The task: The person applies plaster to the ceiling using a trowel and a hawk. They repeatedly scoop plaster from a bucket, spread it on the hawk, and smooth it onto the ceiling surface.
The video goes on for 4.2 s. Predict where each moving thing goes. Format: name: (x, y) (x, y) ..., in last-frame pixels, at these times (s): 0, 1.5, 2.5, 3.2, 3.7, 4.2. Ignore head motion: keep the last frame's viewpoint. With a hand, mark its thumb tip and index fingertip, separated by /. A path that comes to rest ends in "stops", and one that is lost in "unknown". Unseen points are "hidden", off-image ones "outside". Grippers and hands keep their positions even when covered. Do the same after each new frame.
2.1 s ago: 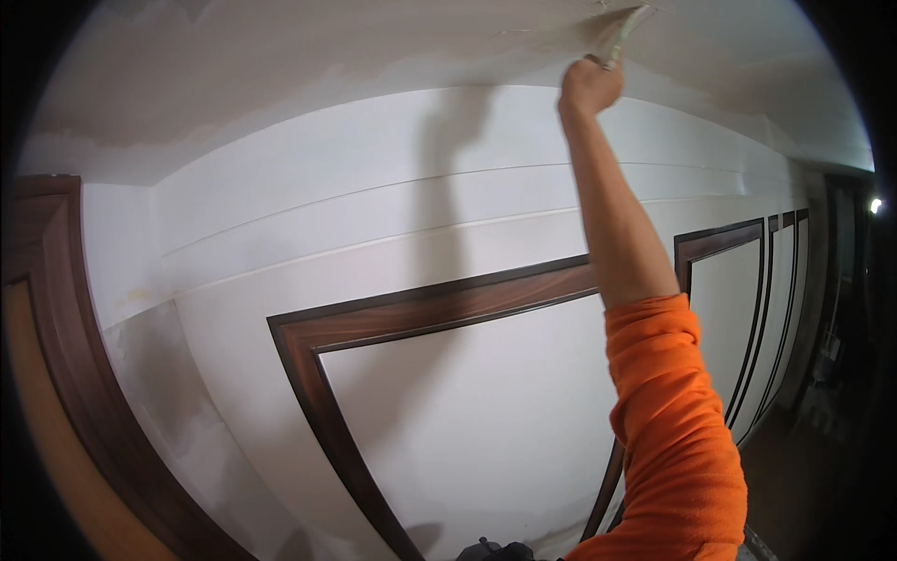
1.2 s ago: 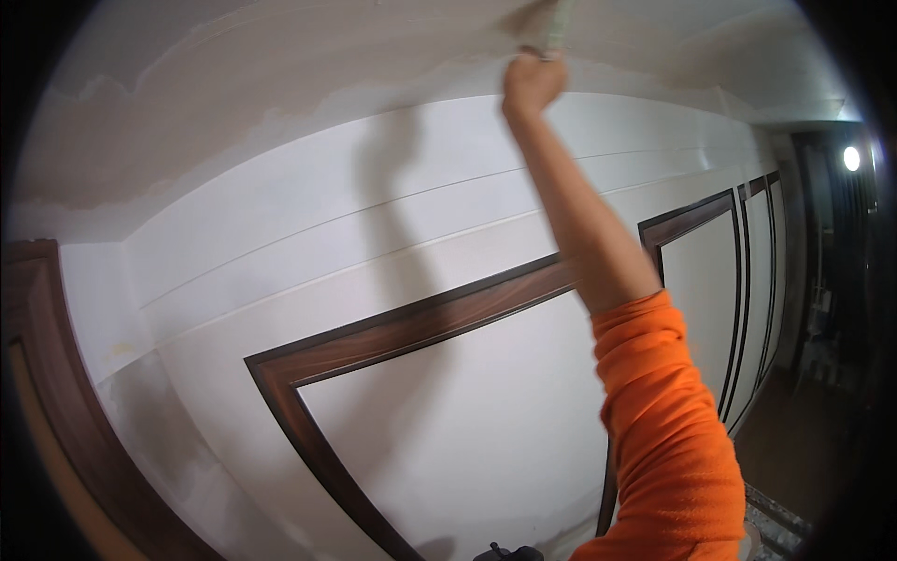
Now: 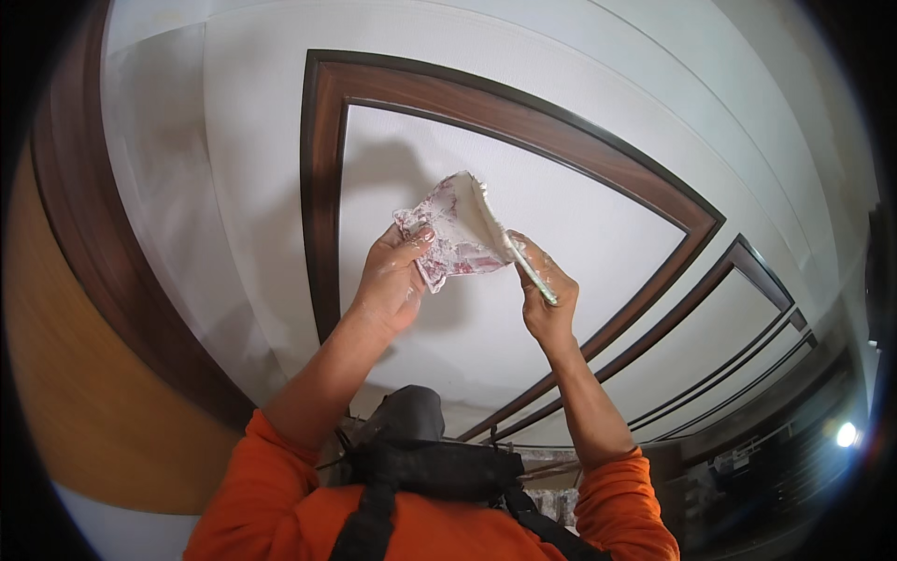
green plastic plaster scraper: (530, 269) (589, 278) (592, 319) (490, 385) (606, 202) hidden
plaster-covered red scraper (hawk): (454, 230) (475, 275) (499, 251) (454, 281) (351, 344) hidden
left hand: (428, 233)/(435, 216) (451, 272)/(466, 264) (477, 240)/(488, 234) (445, 272)/(454, 273) (329, 336)/(344, 331) (263, 390)/(277, 385)
right hand: (520, 264)/(515, 241) (591, 309)/(598, 287) (601, 342)/(606, 326) (508, 386)/(511, 375) (617, 232)/(623, 208) unknown

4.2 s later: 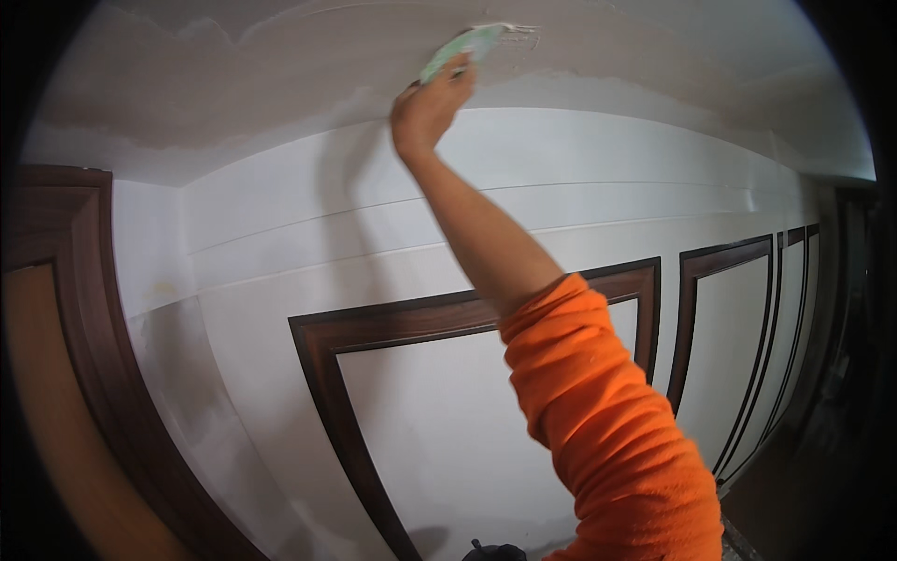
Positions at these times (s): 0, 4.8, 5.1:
green plastic plaster scraper: (462, 52) (505, 53) (517, 85)
right hand: (429, 84)/(467, 53) (481, 87)/(506, 65) (501, 114)/(522, 90)

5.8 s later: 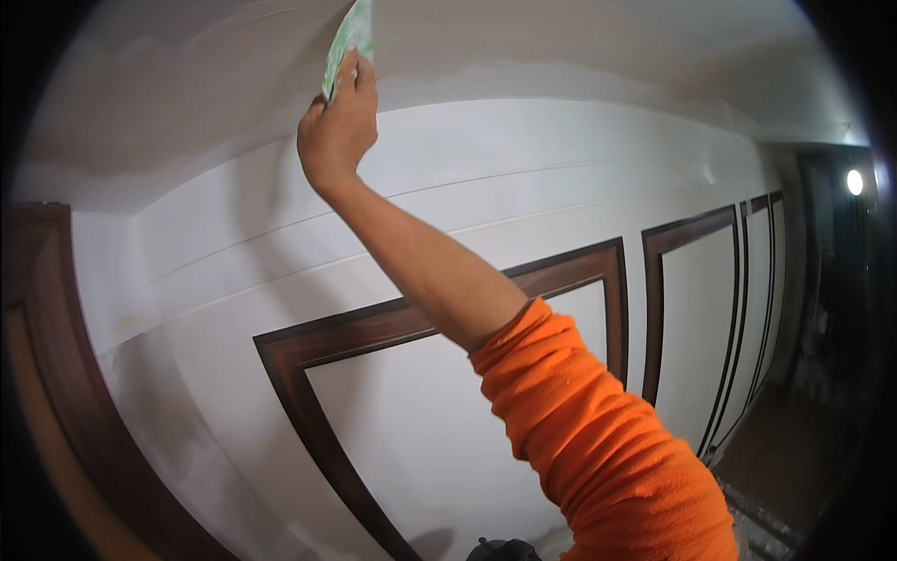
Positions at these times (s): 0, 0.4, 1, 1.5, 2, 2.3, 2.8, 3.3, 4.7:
green plastic plaster scraper: (350, 42) (408, 29) (252, 63) (481, 16) (378, 77) (497, 13) (272, 77) (295, 74) (537, 424)
left hand: outside outside outside outside outside outside outside outside (465, 416)/(467, 406)
right hand: (339, 102)/(362, 54) (363, 85)/(393, 41) (236, 118)/(257, 53) (434, 62)/(465, 26) (375, 111)/(394, 84) (464, 45)/(489, 22) (247, 133)/(264, 80) (259, 142)/(287, 86) (564, 435)/(540, 425)

